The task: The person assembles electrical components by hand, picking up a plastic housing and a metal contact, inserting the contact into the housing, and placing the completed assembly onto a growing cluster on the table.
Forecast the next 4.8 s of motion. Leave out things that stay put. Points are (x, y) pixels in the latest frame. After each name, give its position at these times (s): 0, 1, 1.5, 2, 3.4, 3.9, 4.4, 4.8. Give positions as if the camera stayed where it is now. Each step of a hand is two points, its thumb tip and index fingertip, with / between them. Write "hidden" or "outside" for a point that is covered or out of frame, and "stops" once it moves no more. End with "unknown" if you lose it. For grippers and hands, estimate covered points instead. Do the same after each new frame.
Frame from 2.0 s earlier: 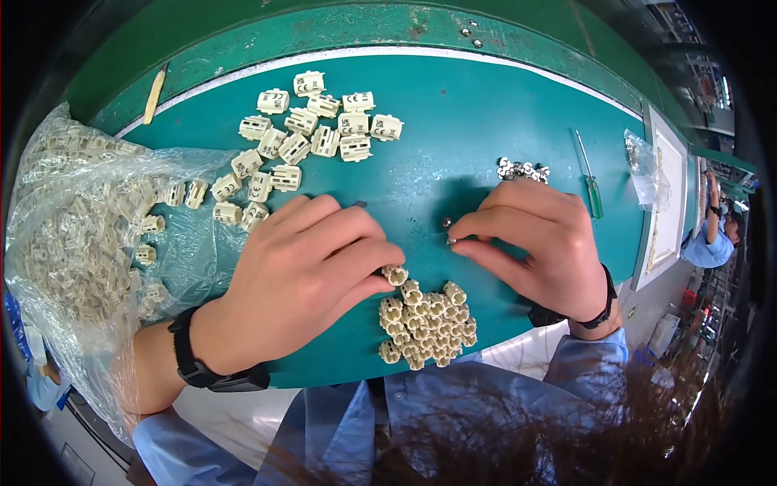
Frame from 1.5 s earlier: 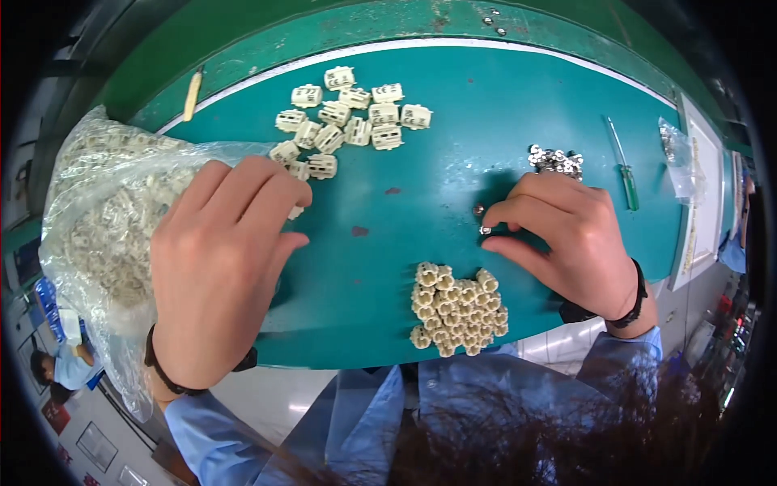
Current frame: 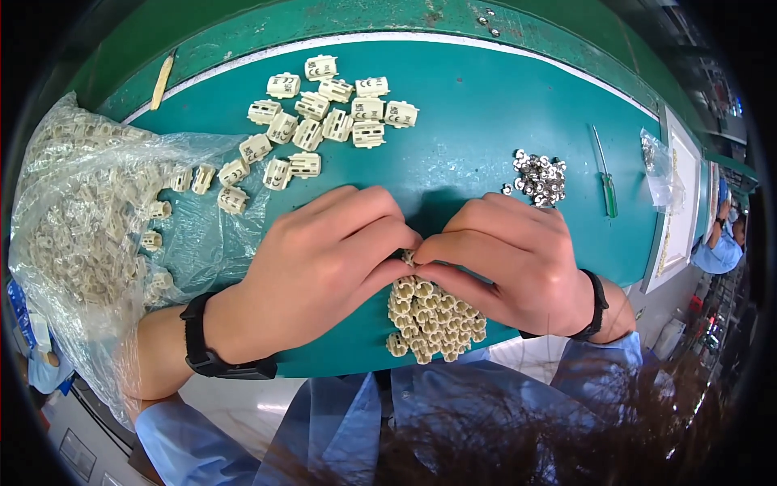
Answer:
cream plastic housing: (408, 258) (404, 262) (399, 260) (402, 268) (380, 245) (390, 252) (401, 257) (402, 257)
small metal contact: (413, 259) (405, 260) hidden hidden (417, 236) (416, 237) (406, 257) (405, 257)
left hand: (396, 271)/(398, 245) (393, 275)/(399, 247) (395, 266)/(399, 247) (390, 267)/(395, 247) (370, 264)/(376, 234) (372, 263)/(383, 241) (383, 267)/(393, 242) (381, 267)/(391, 242)
right hand: (427, 273)/(425, 254) (447, 271)/(425, 254) (441, 273)/(418, 258) (435, 265)/(414, 256) (426, 245)/(424, 227) (429, 246)/(427, 230) (422, 266)/(421, 252) (421, 268)/(423, 253)

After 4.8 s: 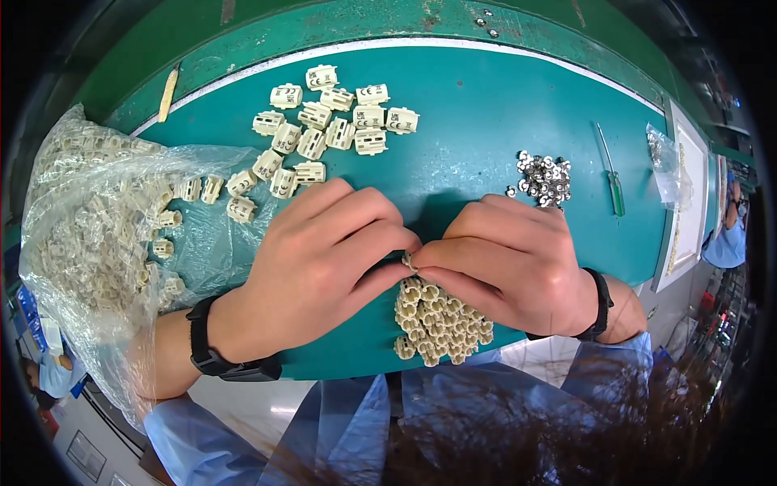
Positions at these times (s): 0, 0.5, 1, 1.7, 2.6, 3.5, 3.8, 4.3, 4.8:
cream plastic housing: (409, 261) (409, 262) (411, 264) (407, 262) (415, 273) (416, 285) stops
cream plastic housing: (310, 173) (310, 173) (310, 173) (310, 173) (310, 173) (329, 192) (378, 249) (402, 250) (414, 250)
small metal contact: hidden hidden hidden hidden (460, 219) (455, 225) (455, 223) (453, 223) (446, 227)
left hand: (389, 271)/(397, 247) (389, 272)/(396, 247) (390, 274)/(398, 248) (390, 276)/(403, 250) (380, 279)/(405, 259) (310, 210)/(330, 178) (364, 255)/(388, 230) (386, 264)/(404, 232) (400, 265)/(413, 242)
right hand: (428, 271)/(429, 257) (429, 268)/(427, 257) (431, 271)/(422, 259) (443, 277)/(421, 265) (481, 227)/(473, 205) (460, 235)/(460, 216) (463, 232)/(461, 212) (465, 234)/(459, 216) (461, 233)/(459, 221)

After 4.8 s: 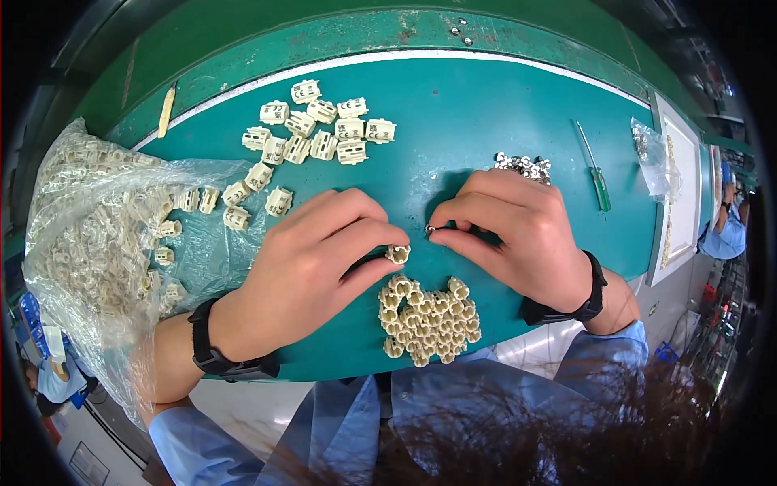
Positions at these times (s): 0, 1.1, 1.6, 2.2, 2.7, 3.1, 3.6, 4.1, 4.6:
cream plastic housing: (398, 253) (400, 257) (403, 258) (412, 276) stops
cream plastic housing: (279, 202) (279, 202) (279, 202) (279, 202) (279, 202) (313, 226) (379, 256) (388, 261) (396, 265)
small metal contact: (430, 230) (402, 258) (404, 259) hidden hidden hidden hidden hidden hidden
small metal contact: (486, 190) (486, 190) (486, 190) (493, 195) (492, 202) (482, 212) (471, 223) (460, 235) (460, 235)
left hand: (387, 268)/(397, 245) (390, 273)/(392, 247) (393, 273)/(397, 247) (371, 280)/(406, 263) (268, 246)/(261, 206) (303, 235)/(306, 205) (365, 271)/(371, 253) (363, 268)/(369, 250) (381, 267)/(382, 256)
right hand: (445, 235)/(442, 224) (416, 270)/(409, 253) (419, 270)/(412, 252) (505, 200)/(502, 180) (502, 204)/(500, 189) (473, 230)/(461, 218) (463, 235)/(456, 222) (474, 232)/(458, 219) (460, 228)/(447, 212)

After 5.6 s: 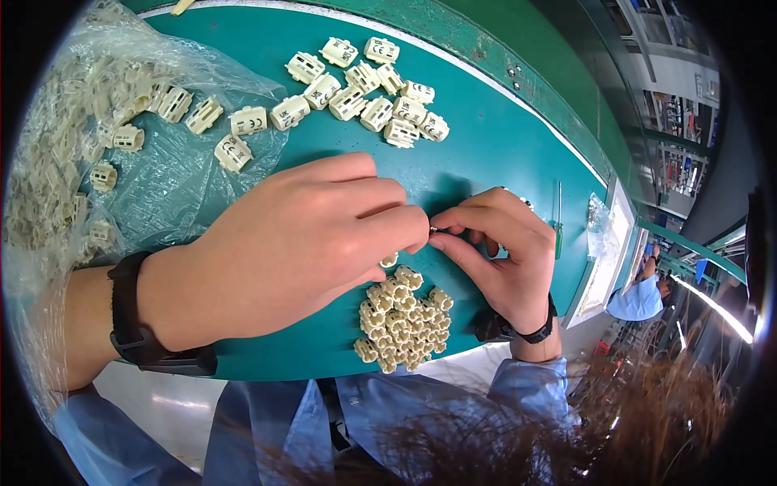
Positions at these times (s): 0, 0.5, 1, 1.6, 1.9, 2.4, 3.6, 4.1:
cream plastic housing: (388, 259) (385, 261) (392, 260) (400, 260) (399, 262) (399, 261) (397, 275) (397, 275)
cream plastic housing: (233, 152) (233, 152) (233, 152) (233, 152) (233, 152) (233, 152) (252, 113) (346, 257)
small metal contact: (433, 230) (430, 232) (432, 226) (424, 258) (403, 263) (400, 262) hidden hidden
left hand: (368, 283)/(398, 250) (357, 272)/(379, 249) unknown
right hand: (433, 244)/(440, 221) (433, 242)/(435, 225) (434, 242)/(438, 222) (422, 264)/(427, 245) (406, 277)/(411, 255) (404, 283)/(407, 258) (449, 263)/(452, 249) (448, 252)/(446, 234)

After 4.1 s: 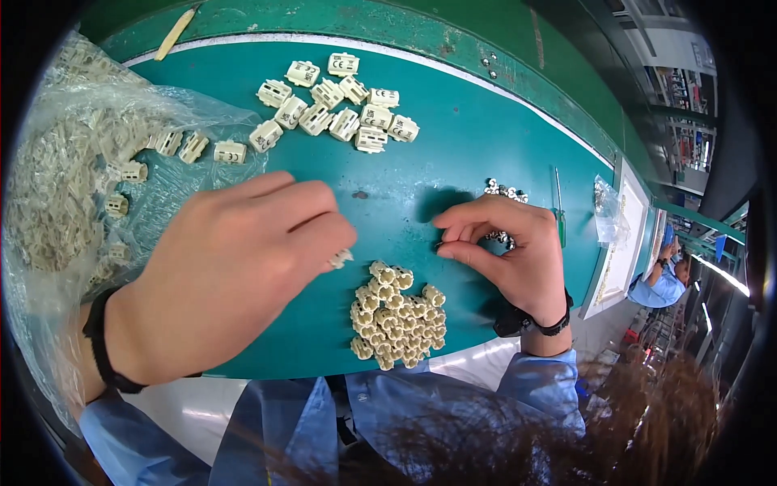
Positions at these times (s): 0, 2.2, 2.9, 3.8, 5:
cream plastic housing: (340, 258) (381, 251) (379, 251) (389, 248) (390, 268)
small metal contact: (438, 245) (431, 247) (429, 255) (397, 254) hidden
left hand: (299, 260)/(322, 240) (351, 264)/(374, 244) (349, 260)/(377, 243) (368, 258)/(379, 240) (323, 189)/(375, 156)
right hand: (445, 249)/(440, 231) (438, 257)/(442, 239) (437, 261)/(437, 248) (406, 265)/(405, 248) (432, 239)/(433, 228)

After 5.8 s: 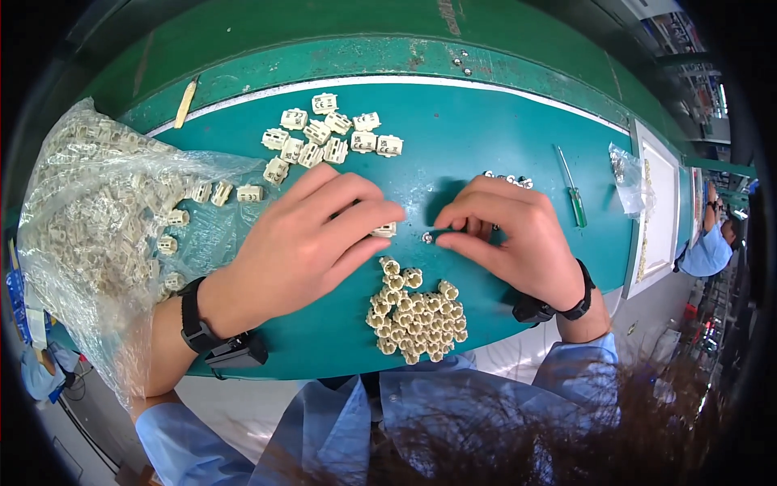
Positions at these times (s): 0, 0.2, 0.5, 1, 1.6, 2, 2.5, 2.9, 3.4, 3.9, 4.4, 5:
cream plastic housing: (384, 227) (395, 235) (391, 243) (385, 246) (391, 252) (392, 254) (395, 266) (398, 271) stops
cream plastic housing: (335, 151) (335, 151) (335, 151) (335, 151) (335, 151) (335, 151) (335, 151) (335, 151) (349, 173) (363, 196) (377, 219) (377, 228)
small metal contact: (427, 237) (430, 236) (428, 235) (425, 238) (393, 251) (394, 252) hidden hidden hidden hidden hidden hidden
left hand: (369, 241)/(391, 214) (382, 251)/(400, 228) (380, 262)/(398, 234) (371, 269)/(387, 239) (383, 269)/(381, 246) (381, 269)/(382, 249) (368, 274)/(391, 255) (366, 267)/(396, 261) (335, 187)/(359, 162) (336, 193)/(350, 170) (362, 247)/(388, 235) (362, 255)/(388, 247)
right hand: (443, 247)/(440, 229) (439, 249)/(438, 231) (436, 249)/(433, 232) (431, 250)/(428, 235) (406, 267)/(406, 250) (404, 271)/(405, 252) (536, 216)/(543, 199) (523, 239)/(532, 229) (484, 239)/(482, 230) (449, 244)/(439, 225) (453, 232)/(445, 215) (453, 226)/(448, 211)

